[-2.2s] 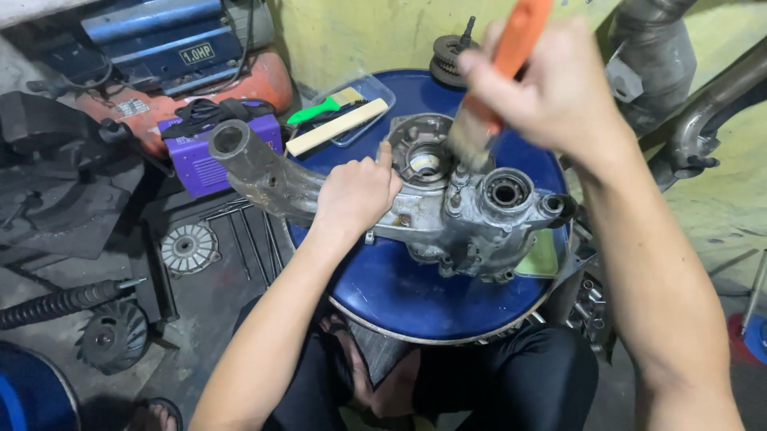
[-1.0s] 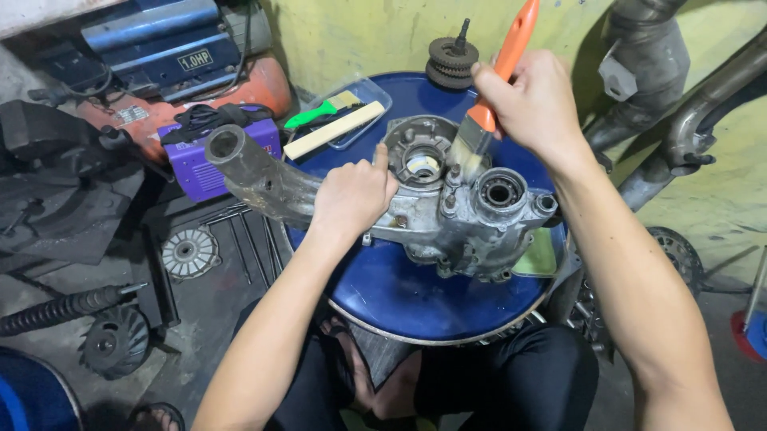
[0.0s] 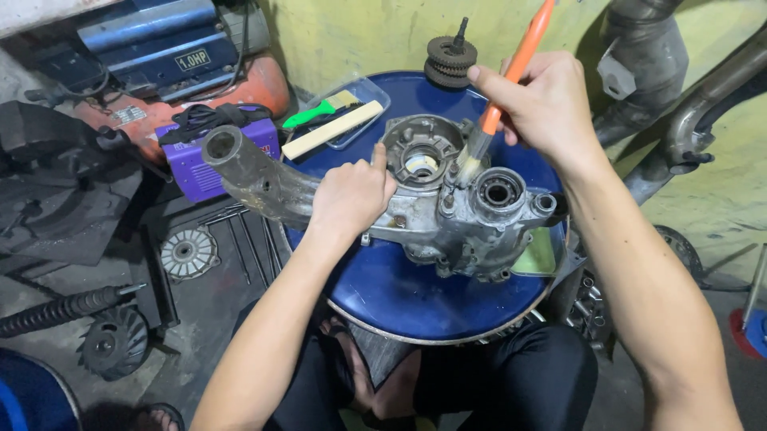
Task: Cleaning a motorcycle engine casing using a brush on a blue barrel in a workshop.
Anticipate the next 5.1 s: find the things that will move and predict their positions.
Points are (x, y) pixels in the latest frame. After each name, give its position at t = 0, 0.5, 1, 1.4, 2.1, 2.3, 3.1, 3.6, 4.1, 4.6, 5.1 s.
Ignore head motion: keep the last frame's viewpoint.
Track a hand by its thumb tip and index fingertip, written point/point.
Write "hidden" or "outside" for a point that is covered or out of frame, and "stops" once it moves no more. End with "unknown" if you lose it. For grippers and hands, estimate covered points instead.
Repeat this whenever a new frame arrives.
orange-handled paintbrush: (505, 93) (504, 80) (517, 95) (499, 96) (502, 106) (518, 101) (431, 125) (453, 111) (471, 110) (474, 134) (396, 267)
right hand: (473, 70)/(500, 122) (482, 54)/(500, 96) (489, 72)/(503, 112) (479, 75)/(487, 114) (483, 86)/(505, 131) (492, 67)/(511, 132) (405, 110)/(436, 142) (430, 99)/(479, 119) (444, 86)/(465, 142) (458, 108)/(476, 150) (391, 258)/(390, 255)

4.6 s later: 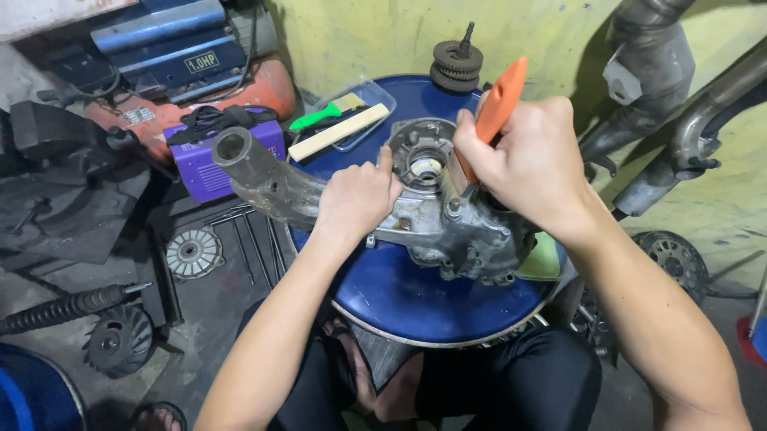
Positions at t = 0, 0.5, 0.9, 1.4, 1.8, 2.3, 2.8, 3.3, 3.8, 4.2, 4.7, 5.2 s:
orange-handled paintbrush: (482, 138) (403, 268) (389, 300) (415, 291) (514, 187) (508, 259) (542, 283) (678, 238) (642, 158) (577, 270) (547, 286) (574, 282)
right hand: (466, 112)/(483, 153) (398, 259)/(397, 257) (381, 273)/(408, 302) (417, 261)/(429, 289) (475, 161)/(501, 202) (487, 236)/(516, 272) (511, 287)/(514, 246) (637, 236)/(672, 212) (621, 172)/(629, 149) (557, 257)/(564, 242) (534, 273)/(548, 274) (561, 266)/(571, 267)

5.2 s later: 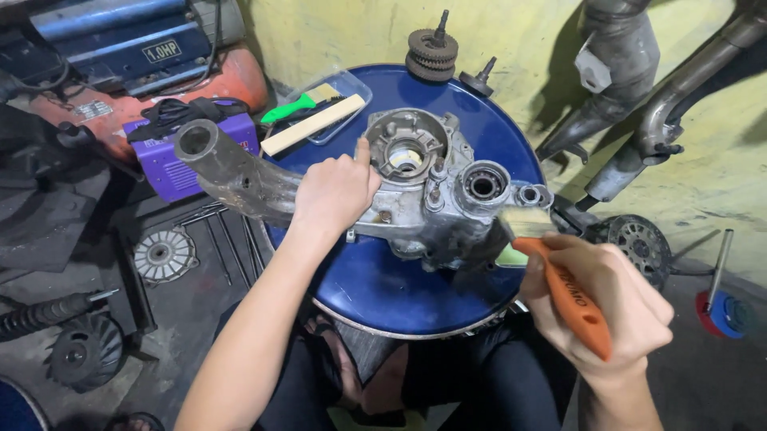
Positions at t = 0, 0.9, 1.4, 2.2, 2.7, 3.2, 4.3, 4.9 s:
orange-handled paintbrush: (551, 271) (523, 273) (543, 275) (594, 262) (608, 149) (602, 141) (569, 200) (589, 236)
right hand: (539, 256)/(548, 256) (504, 266)/(500, 264) (528, 256)/(543, 253) (574, 247)/(596, 243) (596, 148)/(602, 141) (594, 123)/(595, 135) (553, 172)/(564, 204) (579, 211)/(578, 229)

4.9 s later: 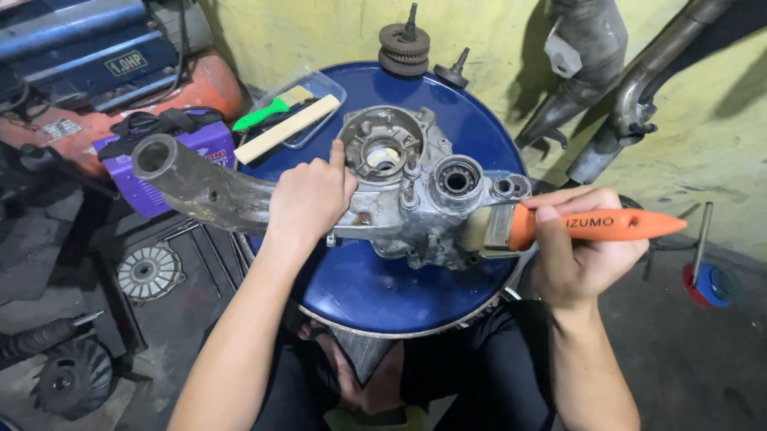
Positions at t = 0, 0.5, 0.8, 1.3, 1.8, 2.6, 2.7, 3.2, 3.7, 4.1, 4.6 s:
orange-handled paintbrush: (561, 225) (549, 244) (547, 257) (572, 211) (572, 158) (538, 87) (505, 85) (540, 97) (583, 118) (563, 174) (561, 194)
right hand: (549, 201)/(550, 218) (543, 219)/(539, 203) (525, 234)/(526, 238) (559, 185)/(557, 208) (559, 129)/(556, 153) (532, 72)/(520, 85) (495, 71)/(491, 77) (525, 81)/(529, 96) (565, 97)/(557, 115) (549, 151)/(547, 180) (555, 168)/(539, 199)

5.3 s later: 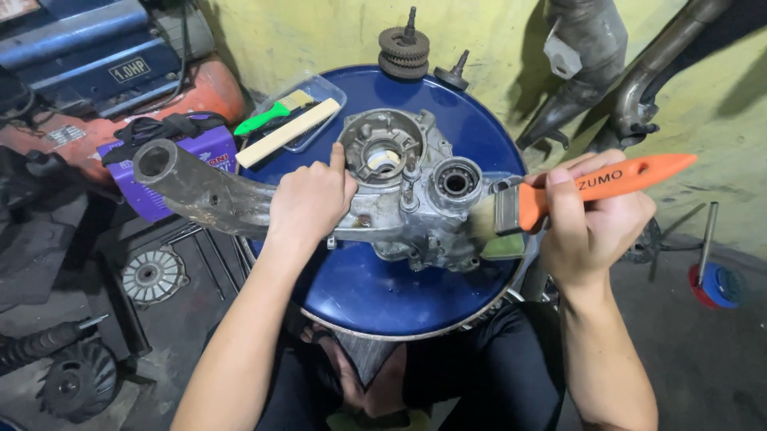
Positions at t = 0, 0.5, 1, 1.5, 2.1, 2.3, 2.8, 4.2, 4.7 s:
orange-handled paintbrush: (568, 193) (566, 165) (557, 115) (552, 162) (523, 243) (567, 229) (463, 203) (532, 233) (503, 220)
right hand: (560, 169)/(546, 188) (557, 142)/(549, 158) (547, 91)/(539, 112) (538, 138)/(535, 163) (506, 204)/(505, 257) (539, 197)/(587, 179) (436, 199)/(452, 200) (517, 192)/(529, 238) (481, 185)/(494, 250)

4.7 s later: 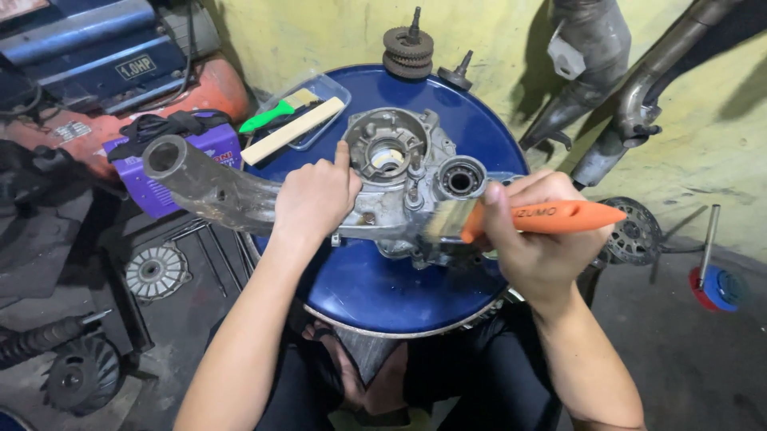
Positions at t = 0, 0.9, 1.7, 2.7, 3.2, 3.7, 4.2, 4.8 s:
orange-handled paintbrush: (509, 218) (538, 81) (510, 93) (504, 87) (523, 79) (544, 99) (495, 84) (518, 87)
right hand: (489, 183)/(500, 247) (516, 67)/(518, 53) (496, 62)/(526, 94) (492, 49)/(511, 92) (518, 51)/(513, 90) (535, 60)/(538, 107) (485, 41)/(485, 86) (513, 48)/(506, 87)

